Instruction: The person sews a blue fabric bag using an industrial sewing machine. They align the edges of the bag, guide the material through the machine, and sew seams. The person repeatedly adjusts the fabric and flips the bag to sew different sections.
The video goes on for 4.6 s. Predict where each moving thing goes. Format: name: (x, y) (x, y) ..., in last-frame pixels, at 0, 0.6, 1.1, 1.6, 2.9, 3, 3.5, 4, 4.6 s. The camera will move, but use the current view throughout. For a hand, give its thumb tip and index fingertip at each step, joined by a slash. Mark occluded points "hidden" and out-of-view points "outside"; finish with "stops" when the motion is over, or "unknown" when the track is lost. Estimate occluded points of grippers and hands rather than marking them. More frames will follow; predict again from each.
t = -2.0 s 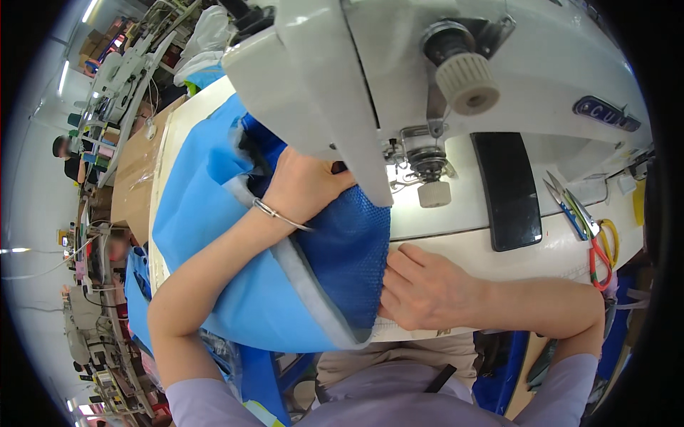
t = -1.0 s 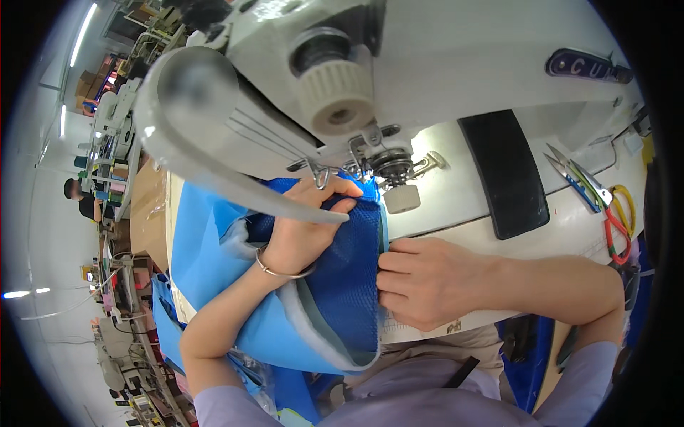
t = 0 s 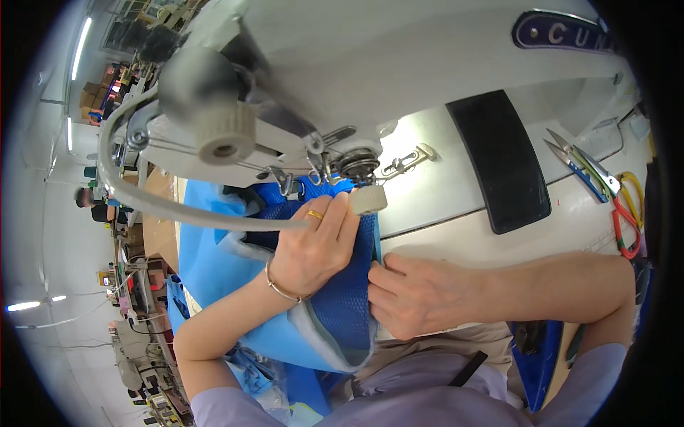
blue fabric bag: (294, 315) (279, 309) (285, 306) (287, 303) (256, 233) (257, 232) (262, 231) stops
left hand: (349, 223)/(359, 194) (332, 222)/(351, 193) (345, 221)/(355, 189) (339, 225)/(355, 193) (340, 212)/(355, 181) (342, 210)/(355, 178) (341, 206)/(360, 171) stops
right hand: (389, 308)/(394, 294) (387, 305)/(393, 294) (388, 307)/(396, 295) (393, 305)/(397, 297) (413, 269)/(412, 265) (414, 267)/(413, 263) (417, 273)/(410, 268) stops

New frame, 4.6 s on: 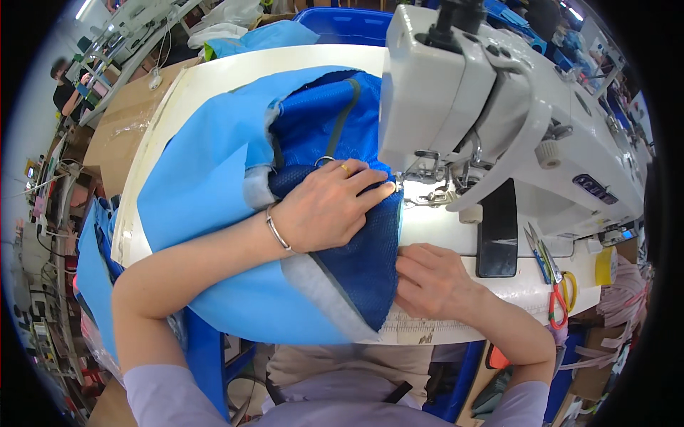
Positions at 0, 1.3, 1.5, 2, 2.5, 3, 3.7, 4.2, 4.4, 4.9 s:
blue fabric bag: (265, 192) (271, 196) (271, 194) (268, 194) (287, 200) (272, 206) (208, 208) (271, 241) (279, 230) (296, 232)
left hand: (356, 213)/(388, 188) (349, 240)/(388, 231) (345, 238)/(389, 230) (346, 240)/(390, 233) (249, 184)/(290, 140) (184, 172)/(184, 181) (50, 185)/(57, 164) (342, 274)/(369, 260) (342, 274)/(366, 263) (335, 270)/(370, 265)
right hand: (401, 294)/(404, 285) (401, 288)/(399, 280) (400, 289)/(398, 280) (401, 291)/(398, 282) (404, 268)/(402, 256) (394, 235)/(412, 208) (305, 355)/(292, 333) (321, 367)/(314, 356) (362, 350)/(360, 331) (376, 330)/(379, 311)

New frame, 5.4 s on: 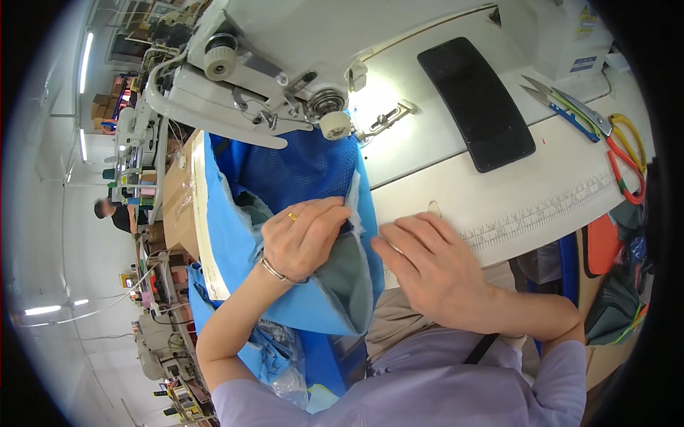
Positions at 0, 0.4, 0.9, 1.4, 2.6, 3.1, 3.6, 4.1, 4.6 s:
blue fabric bag: (283, 208) (280, 202) (267, 207) (277, 215) (279, 217) (278, 215) stops
left hand: (334, 212)/(343, 207) (329, 211)/(332, 205) (332, 205)/(336, 195) (346, 205)/(364, 181) (373, 201)/(360, 204) (369, 199)/(359, 200) (354, 198)/(348, 204) (346, 193)/(347, 202) (345, 190)/(344, 198)
right hand: (396, 270)/(386, 242) (396, 262)/(388, 239) (379, 212)/(370, 201) (394, 259)/(382, 245) (387, 262)/(372, 250) (392, 262)/(376, 250) (388, 234)/(369, 216) (382, 202)/(368, 191) (380, 197)/(359, 185)

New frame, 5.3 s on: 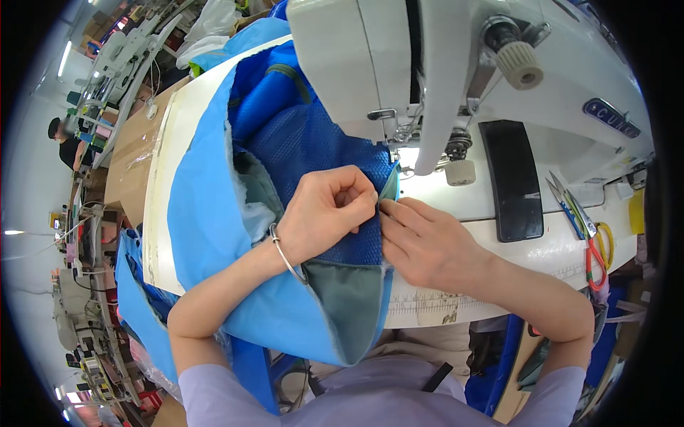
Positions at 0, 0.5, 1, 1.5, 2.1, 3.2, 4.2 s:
blue fabric bag: (273, 203) (267, 204) (270, 203) (271, 182) (273, 197) stops
left hand: (370, 201)/(366, 204) (352, 233)/(383, 205) (360, 242)/(390, 214) (369, 190)/(393, 174) (354, 225)/(375, 206) (364, 205)/(378, 197) (368, 210)/(374, 200)
right hand: (397, 250)/(392, 236) (407, 267)/(398, 251) (411, 278)/(400, 261) (418, 240)/(404, 214) (407, 251)/(397, 229) (404, 220)/(393, 195) (404, 215)/(400, 202)

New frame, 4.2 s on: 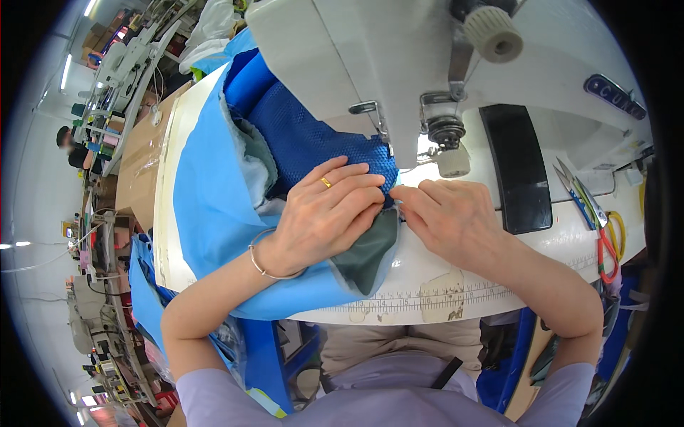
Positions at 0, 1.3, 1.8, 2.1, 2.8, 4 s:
blue fabric bag: (273, 192) (273, 190) (269, 181) (272, 178) (269, 170) (286, 201)
left hand: (370, 205)/(375, 195) (369, 196)/(382, 177) (359, 200)/(375, 179) (360, 211)/(391, 189) (353, 189)/(383, 173) (347, 186)/(365, 175)
right hand: (407, 209)/(401, 196) (405, 204)/(407, 198) (410, 205)/(409, 199) (418, 213)/(420, 206) (408, 222)/(393, 196) (356, 329)/(362, 313)

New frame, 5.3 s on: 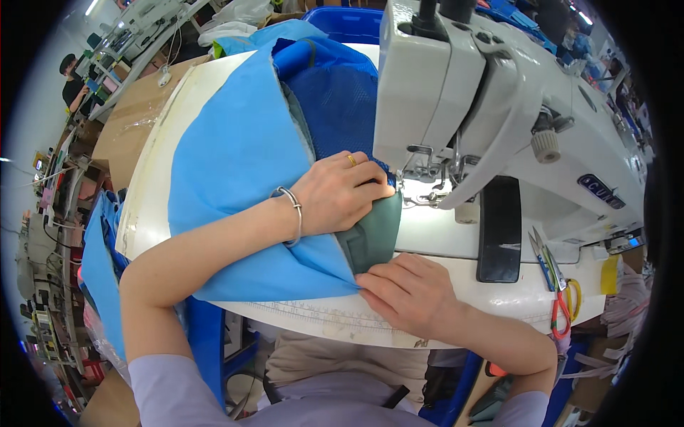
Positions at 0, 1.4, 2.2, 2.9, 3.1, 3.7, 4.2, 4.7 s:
blue fabric bag: (283, 171) (270, 146) (278, 181) (272, 247) (270, 248) (288, 242) (304, 212) (293, 218)
left hand: (366, 200)/(385, 192) (324, 181)/(362, 167) (183, 150)/(199, 154) (75, 258)/(68, 238) (206, 290)/(255, 275) (358, 147)/(352, 146) (345, 256)/(384, 250) (353, 263)/(383, 251)
right hand: (367, 291)/(363, 278) (371, 282)/(361, 264) (345, 291)/(347, 262) (314, 374)/(307, 362) (332, 341)/(330, 326) (293, 364)/(301, 363) (297, 384)/(310, 372) (319, 388)/(316, 381)

